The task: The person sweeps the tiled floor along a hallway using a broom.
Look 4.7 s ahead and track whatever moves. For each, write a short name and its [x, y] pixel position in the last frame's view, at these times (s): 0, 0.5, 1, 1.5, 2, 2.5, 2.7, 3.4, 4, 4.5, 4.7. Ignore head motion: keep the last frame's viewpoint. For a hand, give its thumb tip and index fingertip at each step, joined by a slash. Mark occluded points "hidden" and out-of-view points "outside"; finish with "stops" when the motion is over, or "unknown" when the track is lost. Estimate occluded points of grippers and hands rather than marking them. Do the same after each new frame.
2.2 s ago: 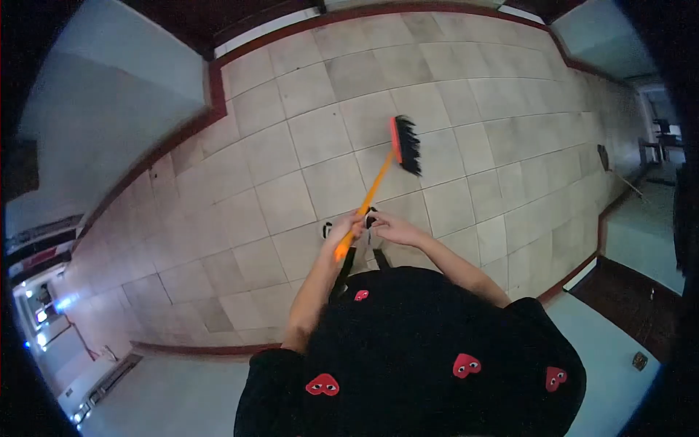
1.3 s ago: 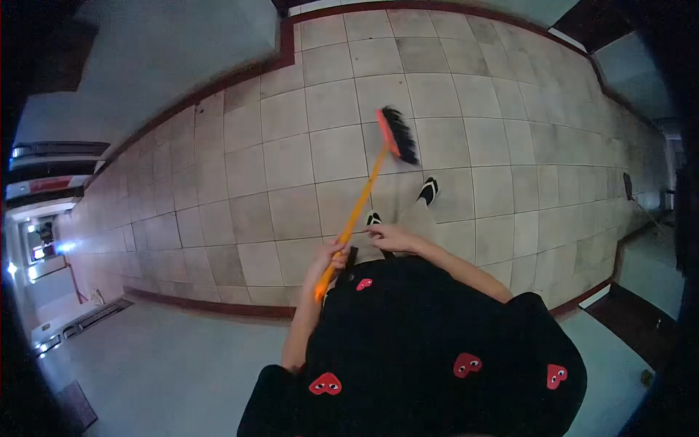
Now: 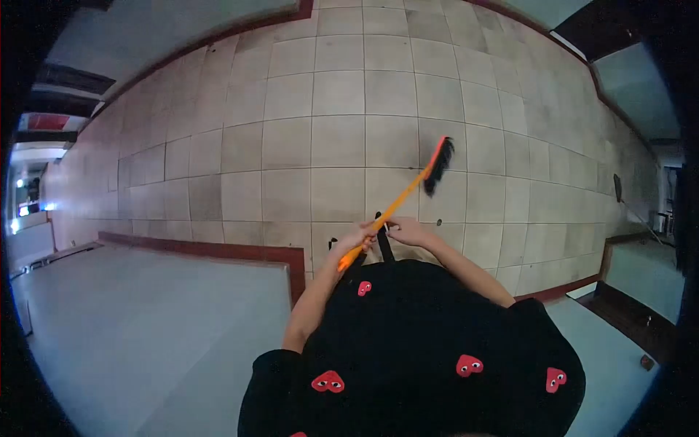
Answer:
broom with orange handle and black bristles: [404, 196] [243, 220] [301, 265] [236, 252] [288, 186] [212, 178] [177, 176] [201, 97] [164, 74] [184, 51] [154, 78]
left hand: [376, 232]/[379, 222] [259, 251]/[255, 241] [282, 313]/[284, 298] [254, 273]/[253, 269] [272, 247]/[276, 230] [206, 214]/[211, 209] [187, 202]/[188, 197] [187, 125]/[192, 123] [152, 102]/[155, 101] [169, 74]/[172, 73] [145, 96]/[148, 96]
right hand: [389, 235]/[387, 224] [345, 272]/[341, 260] [300, 295]/[294, 284] [300, 296]/[294, 288] [301, 226]/[300, 217] [238, 204]/[236, 194] [206, 193]/[206, 186] [194, 125]/[193, 124] [191, 88]/[198, 86] [164, 68]/[168, 68] [154, 79]/[157, 81]

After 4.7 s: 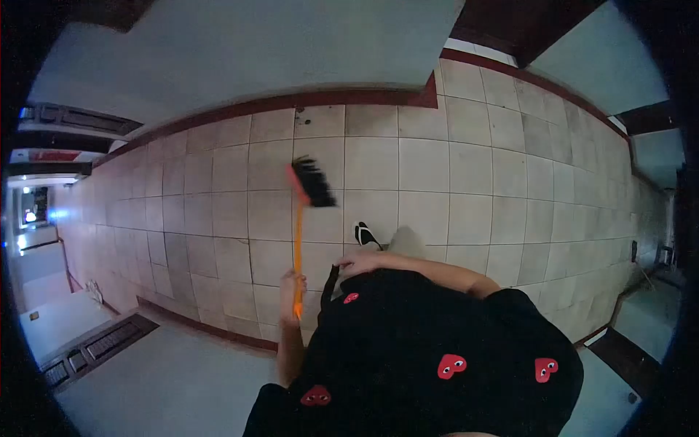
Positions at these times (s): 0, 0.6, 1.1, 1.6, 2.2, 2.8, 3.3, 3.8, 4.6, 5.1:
broom with orange handle and black bristles: [298, 231] [373, 114] [309, 106] [243, 105] [202, 159] [207, 139] [145, 147] [148, 142] [212, 203] [137, 187]
left hand: [300, 273]/[301, 268] [347, 167]/[350, 157] [298, 126]/[301, 130] [238, 142]/[244, 139] [215, 176]/[211, 174] [208, 154]/[211, 157] [158, 142]/[160, 144] [173, 175]/[178, 178] [181, 188]/[185, 197] [162, 192]/[162, 200]
right hand: [343, 276]/[334, 265] [367, 149]/[369, 149] [340, 118]/[338, 121] [315, 116]/[314, 121] [239, 145]/[240, 147] [195, 146]/[205, 154] [146, 146]/[152, 151] [153, 129]/[155, 127] [191, 195]/[194, 192] [130, 170]/[130, 167]

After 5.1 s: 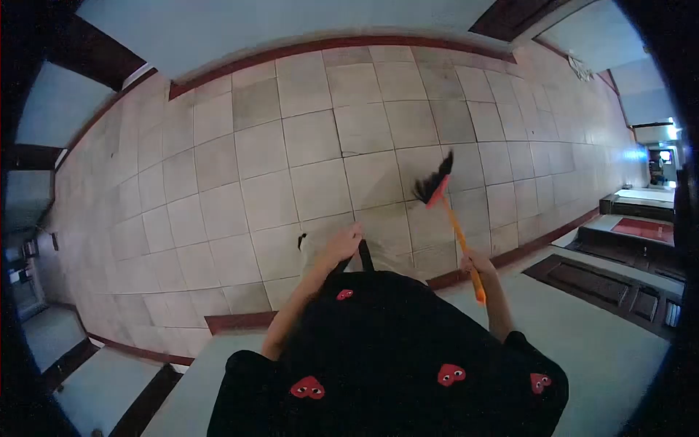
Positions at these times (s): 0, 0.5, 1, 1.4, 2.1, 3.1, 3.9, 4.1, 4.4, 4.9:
broom with orange handle and black bristles: [455, 225] [335, 144] [430, 128] [401, 58] [419, 48] [256, 8] outside outside [464, 13] [475, 5]
left hand: [357, 236]/[364, 221] [344, 176]/[348, 165] [324, 138]/[329, 133] [336, 83]/[338, 82] [387, 50]/[393, 47] outside outside outside outside outside/[448, 2]
right hand: [469, 253]/[468, 258] [378, 164]/[380, 171] [445, 148]/[446, 154] [441, 90]/[439, 87] [444, 64]/[441, 68] [276, 6]/[275, 12] outside/[436, 1] outside/[431, 3] [473, 22]/[472, 25] [484, 17]/[484, 20]

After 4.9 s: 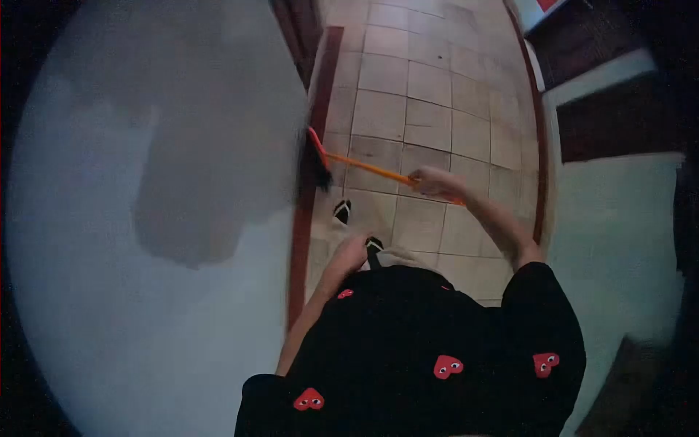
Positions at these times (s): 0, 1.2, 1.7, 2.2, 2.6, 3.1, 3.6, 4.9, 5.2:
broom with orange handle and black bristles: [368, 168] [437, 316] [450, 244] [436, 93] [491, 147] [511, 177] [534, 120] [597, 171] [579, 207]
left hand: [362, 243]/[368, 232] [408, 321]/[403, 323] [453, 224]/[443, 226] [418, 95]/[416, 94] [464, 127]/[459, 128] [499, 160]/[495, 160] [518, 109]/[515, 108] [595, 157]/[590, 159] [566, 202]/[563, 200]
right hand: [414, 186]/[412, 181] [421, 334]/[416, 334] [458, 240]/[455, 236] [457, 165]/[453, 168] [476, 186]/[476, 185] [511, 187]/[508, 190] [537, 187]/[535, 185] [579, 178]/[577, 179] [584, 198]/[580, 199]

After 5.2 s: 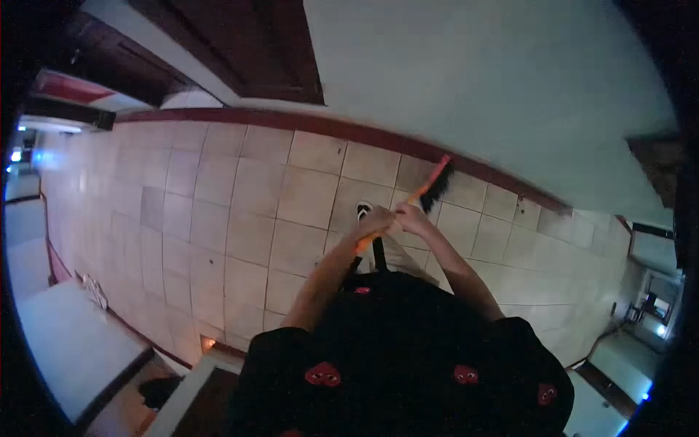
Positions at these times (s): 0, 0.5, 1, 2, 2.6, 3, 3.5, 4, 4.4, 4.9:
broom with orange handle and black bristles: [408, 201] [246, 207] [277, 227] [194, 191] [161, 179] [168, 177] [224, 276] [149, 206] [171, 289] [176, 274]
left hand: [394, 225]/[390, 227] [256, 225]/[254, 221] [266, 261]/[269, 251] [199, 212]/[200, 208] [159, 188]/[163, 186] [224, 248]/[220, 245] [199, 245]/[191, 255] [163, 249]/[166, 253] [175, 281]/[178, 285] unknown
right hand: [396, 215]/[395, 212] [344, 232]/[339, 224] [291, 234]/[290, 227] [223, 190]/[224, 188] [178, 177]/[182, 181] [177, 158]/[179, 155] [199, 241]/[203, 240] [152, 188]/[153, 187] [151, 266]/[155, 266] [170, 261]/[171, 258]

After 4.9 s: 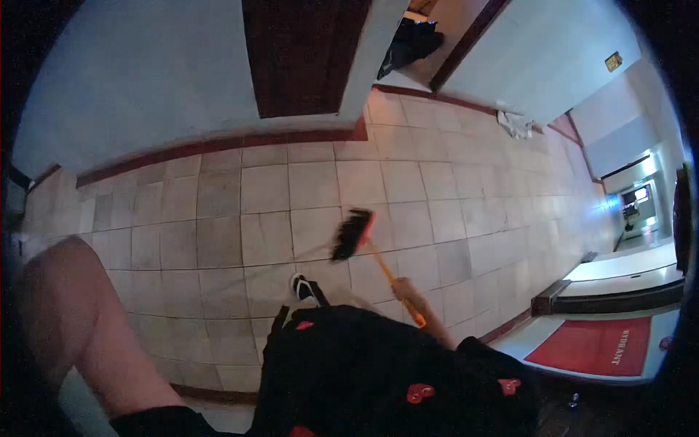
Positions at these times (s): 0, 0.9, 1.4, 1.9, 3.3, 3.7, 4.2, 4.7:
broom with orange handle and black bristles: [383, 268] [332, 170] [431, 163] [405, 142] [492, 127] [453, 93] [488, 128] [436, 74]
right hand: [394, 283]/[393, 286] [342, 186]/[344, 191] [428, 178]/[428, 180] [406, 156]/[404, 159] [478, 129]/[480, 134] [475, 117]/[471, 117] [488, 122]/[486, 125] [476, 92]/[472, 94]

